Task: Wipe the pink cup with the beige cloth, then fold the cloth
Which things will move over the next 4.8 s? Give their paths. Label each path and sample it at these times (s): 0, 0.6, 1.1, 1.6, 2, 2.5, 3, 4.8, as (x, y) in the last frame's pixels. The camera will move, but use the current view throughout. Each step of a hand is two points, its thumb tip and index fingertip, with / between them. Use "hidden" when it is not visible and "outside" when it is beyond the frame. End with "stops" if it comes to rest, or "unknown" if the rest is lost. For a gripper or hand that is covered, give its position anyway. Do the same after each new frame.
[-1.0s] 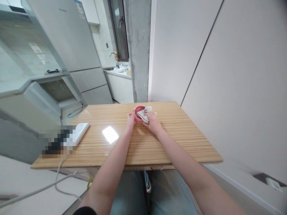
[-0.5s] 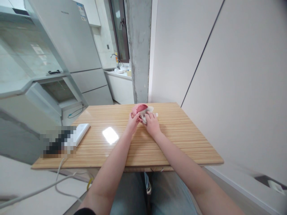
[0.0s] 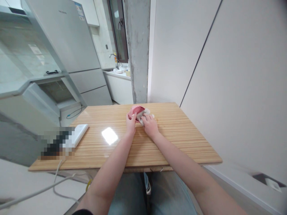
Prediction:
pink cup: (137, 113) (139, 114) (140, 112) (138, 112) (135, 116) (136, 115) (142, 114) (144, 117)
beige cloth: (144, 116) (145, 117) (145, 118) (143, 117) (144, 116) (153, 111) (149, 119) (152, 111)
left hand: (137, 112)/(133, 113) (136, 112)/(134, 113) (138, 112)/(134, 111) (136, 112)/(132, 111) (136, 112)/(132, 112) (131, 111)/(132, 111) (135, 111)/(135, 111) (141, 113)/(141, 113)
right hand: (144, 122)/(140, 119) (143, 121)/(140, 121) (142, 122)/(141, 119) (139, 123)/(140, 118) (144, 123)/(140, 121) (151, 114)/(151, 109) (150, 113)/(147, 113) (151, 112)/(149, 112)

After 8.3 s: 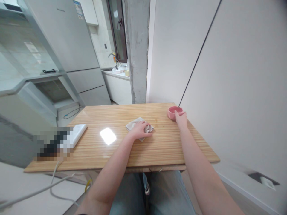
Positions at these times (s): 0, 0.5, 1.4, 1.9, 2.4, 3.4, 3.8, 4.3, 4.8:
beige cloth: (139, 127) (141, 125) (144, 124) (140, 121) (141, 122) (140, 122) (140, 123) (140, 122) (136, 123)
left hand: (151, 134)/(151, 127) (142, 119)/(141, 119) (129, 120)/(128, 120) (125, 120)/(122, 116) (123, 120)/(123, 118) (124, 121)/(125, 119) (123, 120)/(123, 117) (125, 121)/(121, 123) unknown
right hand: (176, 111)/(180, 112) (174, 110)/(179, 109) (159, 121)/(160, 110) (158, 122)/(157, 118) (158, 121)/(155, 117) (156, 123)/(155, 119) (158, 123)/(155, 120) (154, 124)/(155, 121) (148, 127)/(148, 121)

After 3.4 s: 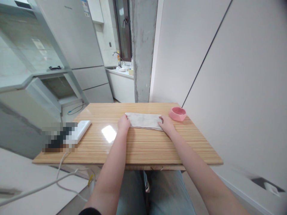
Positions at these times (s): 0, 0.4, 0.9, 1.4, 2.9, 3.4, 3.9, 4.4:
beige cloth: (144, 121) (144, 121) (143, 121) (140, 121) (192, 134) stops
right hand: (159, 122)/(158, 118) (160, 122)/(158, 120) (157, 123)/(157, 120) (150, 126)/(150, 120) (167, 119)/(167, 118) (145, 120)/(142, 121) stops

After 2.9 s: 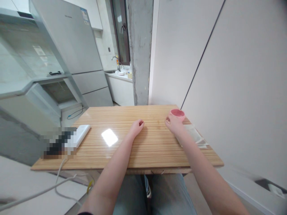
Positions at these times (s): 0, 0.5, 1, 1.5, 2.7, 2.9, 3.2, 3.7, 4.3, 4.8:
pink cup: (177, 115) (177, 115) (177, 115) (177, 115) (148, 115) (143, 117) (126, 110) (103, 118) stops
beige cloth: (194, 136) (194, 136) (194, 136) (194, 136) (194, 136) (194, 136) (194, 136) (194, 136) (193, 135) (144, 133)
left hand: (144, 123)/(144, 125) (144, 125)/(144, 125) (144, 125)/(144, 126) (144, 125)/(144, 126) (144, 124)/(143, 114) (144, 125)/(143, 120) (129, 118)/(125, 115) (107, 123)/(104, 120) (108, 120)/(102, 115) (139, 128)/(134, 123)
right hand: (166, 122)/(166, 121) (144, 123)/(141, 124) (144, 123)/(142, 124) (144, 124)/(142, 125) (148, 122)/(148, 122) (144, 124)/(144, 122) (148, 120)/(150, 113) (149, 120)/(149, 116) (174, 129)/(176, 125) (141, 126)/(139, 122)

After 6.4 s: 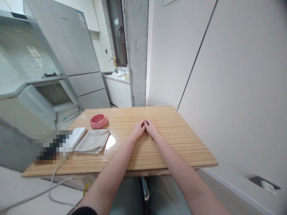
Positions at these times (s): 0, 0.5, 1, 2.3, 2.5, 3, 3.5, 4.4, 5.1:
pink cup: (99, 121) (99, 121) (99, 121) (143, 120) (143, 121) (143, 122) (142, 122) (142, 127) (141, 118)
beige cloth: (93, 142) (93, 142) (93, 142) (93, 142) (93, 142) (95, 140) (117, 136) (151, 116) (146, 122)
left hand: (145, 124)/(148, 122) (146, 125)/(149, 122) (111, 119)/(112, 115) (143, 128)/(145, 126) (145, 128)/(147, 124) (92, 133)/(94, 132) (113, 131)/(106, 125) (139, 112)/(138, 113) (139, 118)/(136, 115)
right hand: (144, 122)/(141, 122) (144, 122)/(142, 123) (144, 121)/(142, 122) (147, 120)/(147, 116) (147, 120)/(147, 116) (147, 120)/(147, 116) (147, 120)/(147, 116) (154, 113)/(153, 111) (141, 127)/(140, 123)

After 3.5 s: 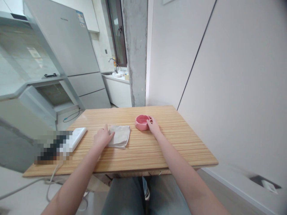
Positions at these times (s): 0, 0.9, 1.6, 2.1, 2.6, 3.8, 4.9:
pink cup: (143, 122) (142, 127) (141, 119) (136, 116) stops
beige cloth: (117, 136) (150, 116) (146, 122) (142, 120) hidden (145, 120) (144, 123)
left hand: (114, 132)/(107, 125) (139, 112)/(138, 113) (139, 119)/(136, 115) (137, 120)/(130, 111) (140, 119)/(132, 114) stops
right hand: (147, 120)/(147, 116) (154, 114)/(153, 111) (141, 127)/(140, 123) (141, 124)/(137, 121) unknown

